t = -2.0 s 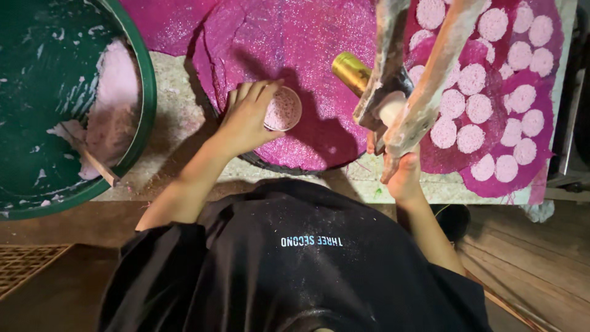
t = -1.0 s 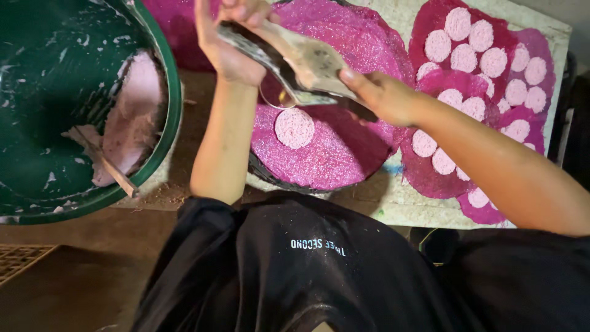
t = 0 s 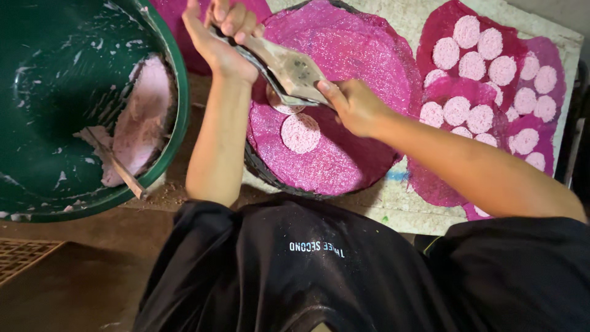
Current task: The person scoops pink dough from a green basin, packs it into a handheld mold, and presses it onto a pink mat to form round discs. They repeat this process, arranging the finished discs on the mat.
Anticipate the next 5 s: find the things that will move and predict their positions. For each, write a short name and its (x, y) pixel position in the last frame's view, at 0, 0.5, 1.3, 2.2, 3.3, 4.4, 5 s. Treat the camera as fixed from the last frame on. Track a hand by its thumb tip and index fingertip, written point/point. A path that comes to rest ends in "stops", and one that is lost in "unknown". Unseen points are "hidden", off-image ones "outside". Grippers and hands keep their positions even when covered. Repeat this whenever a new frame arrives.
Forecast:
wooden dough press with brass nozzle: (288, 70) (295, 62) (359, 46) (428, 91) (425, 94) outside outside
small white ring mold: (286, 95) (286, 95) (291, 92) (290, 93) (283, 90) (291, 54) (291, 54)
left hand: outside/(218, 23) outside/(229, 14) (272, 104)/(276, 87) (287, 77)/(286, 78) (276, 117)/(285, 54) outside/(150, 320) outside
right hand: (322, 83)/(335, 112) (332, 70)/(345, 99) (388, 74)/(366, 89) (438, 133)/(399, 129) (431, 149)/(393, 142) outside (2, 126)/(2, 100)

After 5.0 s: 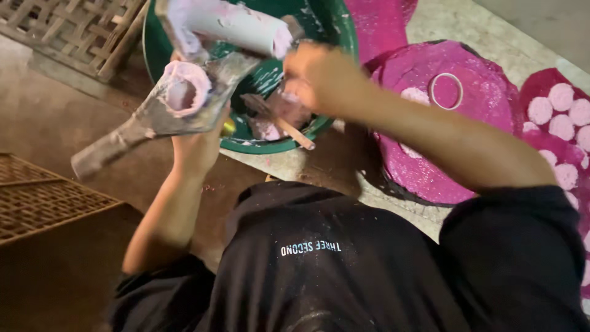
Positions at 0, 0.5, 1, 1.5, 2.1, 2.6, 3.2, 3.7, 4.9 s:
wooden dough press with brass nozzle: (194, 78) (220, 107) (220, 106) (211, 98) (286, 109) (292, 102) (295, 106) (286, 101) (254, 74)
wooden spatula: (279, 122) (305, 71) (276, 125) (303, 136) (384, 115) (396, 124) (399, 129) (359, 111) (287, 70)
left hand: (229, 105)/(210, 79) (228, 91)/(204, 79) (232, 90)/(201, 74) (232, 87)/(195, 67) (306, 124)/(301, 88) (302, 130)/(304, 82) (310, 121)/(313, 84) (308, 131)/(313, 72) (273, 73)/(254, 42)
right hand: (288, 91)/(289, 75) (319, 84)/(330, 81) (301, 126)/(302, 123) (344, 138)/(331, 133) (325, 127)/(324, 116) (327, 132)/(329, 121) (331, 124)/(334, 115) (353, 126)/(360, 121) (327, 108)/(307, 67)

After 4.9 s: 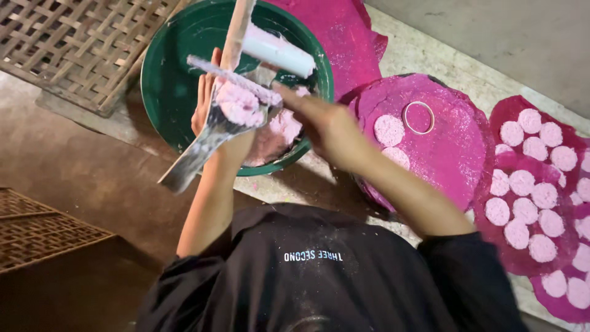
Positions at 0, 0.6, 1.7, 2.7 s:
wooden dough press with brass nozzle: (235, 97) (224, 86) (181, 76) (420, 197)
wooden spatula: (258, 89) (269, 109) (301, 111) (325, 139)
left hand: (252, 96)/(233, 70) (242, 79)/(222, 56) (205, 99)/(198, 83) (415, 227)/(419, 215)
right hand: (298, 121)/(276, 87) (294, 140)/(287, 115) (313, 126)/(301, 107) (448, 230)/(489, 177)

